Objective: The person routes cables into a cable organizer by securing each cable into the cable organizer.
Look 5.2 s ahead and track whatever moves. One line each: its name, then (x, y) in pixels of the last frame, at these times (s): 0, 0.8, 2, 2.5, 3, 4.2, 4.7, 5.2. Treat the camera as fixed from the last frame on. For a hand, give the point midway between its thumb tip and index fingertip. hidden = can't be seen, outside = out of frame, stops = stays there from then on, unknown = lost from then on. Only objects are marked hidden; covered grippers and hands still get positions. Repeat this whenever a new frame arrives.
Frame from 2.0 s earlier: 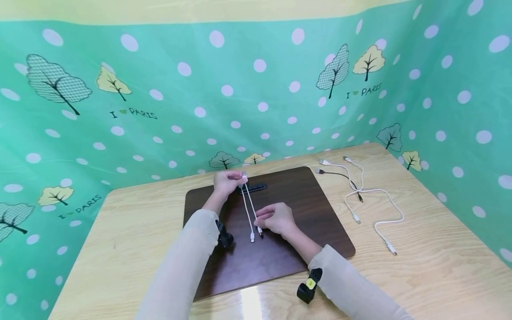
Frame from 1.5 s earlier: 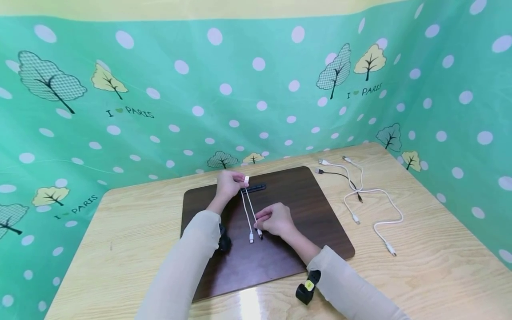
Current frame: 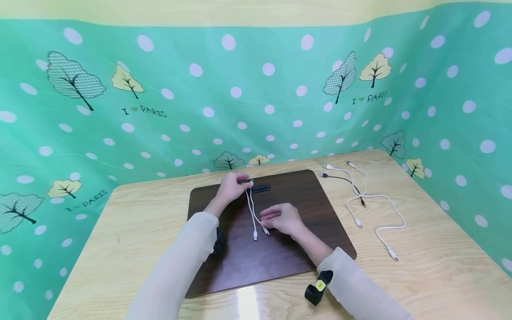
left hand: (248, 180) (247, 185) (266, 191) (278, 196) (289, 202) (303, 209) (309, 212) (316, 214)
right hand: (257, 220) (275, 209) (313, 188) (330, 177) (348, 168) (357, 168) (358, 173) unknown

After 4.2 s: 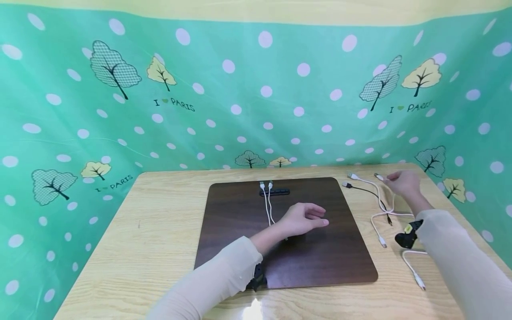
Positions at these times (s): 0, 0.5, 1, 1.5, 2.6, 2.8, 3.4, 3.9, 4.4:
medium white USB cable: (390, 211) (390, 211) (391, 211) (392, 212) (385, 209) (385, 210) (366, 217) (350, 217) (328, 215)
left hand: (326, 219) (332, 223) (339, 226) (346, 226) (363, 226) (367, 229) (361, 236) (343, 244) (322, 246)

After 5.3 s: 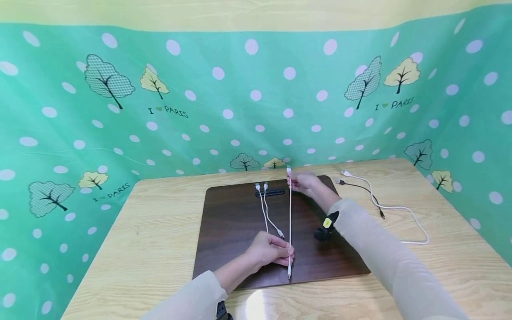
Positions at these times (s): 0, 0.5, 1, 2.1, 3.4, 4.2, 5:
medium white USB cable: (290, 221) (284, 222) (279, 224) (276, 224) (274, 226) (275, 225) (274, 232)
left hand: (292, 253) (284, 256) (279, 257) (278, 259) (277, 260) (277, 260) (276, 268)
right hand: (285, 176) (277, 175) (273, 175) (271, 177) (267, 182) stops

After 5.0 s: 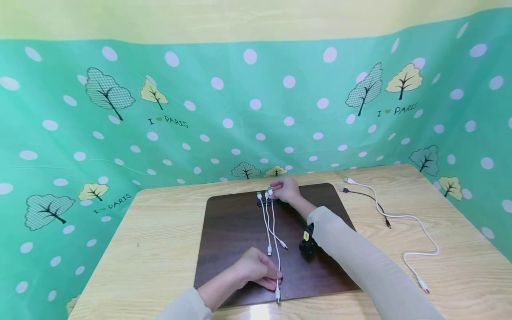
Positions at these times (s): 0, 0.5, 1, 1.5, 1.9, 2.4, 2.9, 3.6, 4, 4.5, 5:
long white USB cable: (418, 220) (418, 220) (418, 220) (418, 220) (418, 220) (418, 220) (418, 220) (384, 217) (388, 217) (404, 264) (396, 235)
left hand: (279, 281) (279, 274) (278, 264) (281, 238) (286, 224) (294, 217) (301, 214) (310, 216) (313, 217) (314, 219) (315, 221)
right hand: (267, 192) (272, 191) (286, 190) (302, 189) (323, 186) (351, 183) (362, 182) (364, 188) (366, 187) (364, 187) (352, 189)

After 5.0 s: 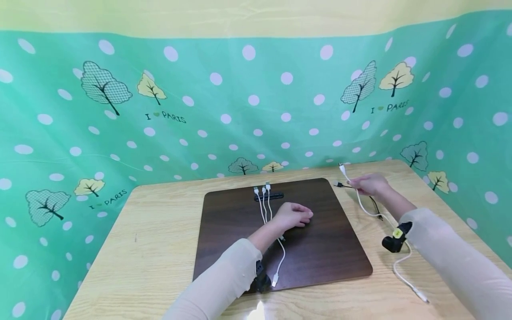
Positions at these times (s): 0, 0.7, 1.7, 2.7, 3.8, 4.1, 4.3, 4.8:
long white USB cable: (390, 222) (366, 227) (342, 232) (312, 226) (299, 224) (304, 225) (307, 226) (310, 225)
left hand: (311, 215) (328, 218) (314, 215) (279, 215) (265, 209) (263, 209) (264, 210) (273, 211)
right hand: (346, 184) (332, 187) (304, 182) (279, 172) (275, 172) stops

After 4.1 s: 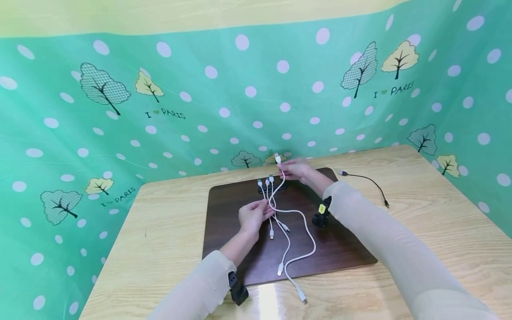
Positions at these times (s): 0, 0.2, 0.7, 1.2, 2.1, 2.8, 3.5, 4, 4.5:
long white USB cable: (304, 217) (307, 218) (309, 216) (308, 215) (317, 225) (315, 227) (314, 232) stops
left hand: (265, 202) (267, 203) (276, 203) (279, 209) (281, 212) (281, 214) (279, 217) stops
right hand: (276, 166) (275, 167) (274, 166) (274, 169) (272, 173) (274, 175) (272, 178) stops

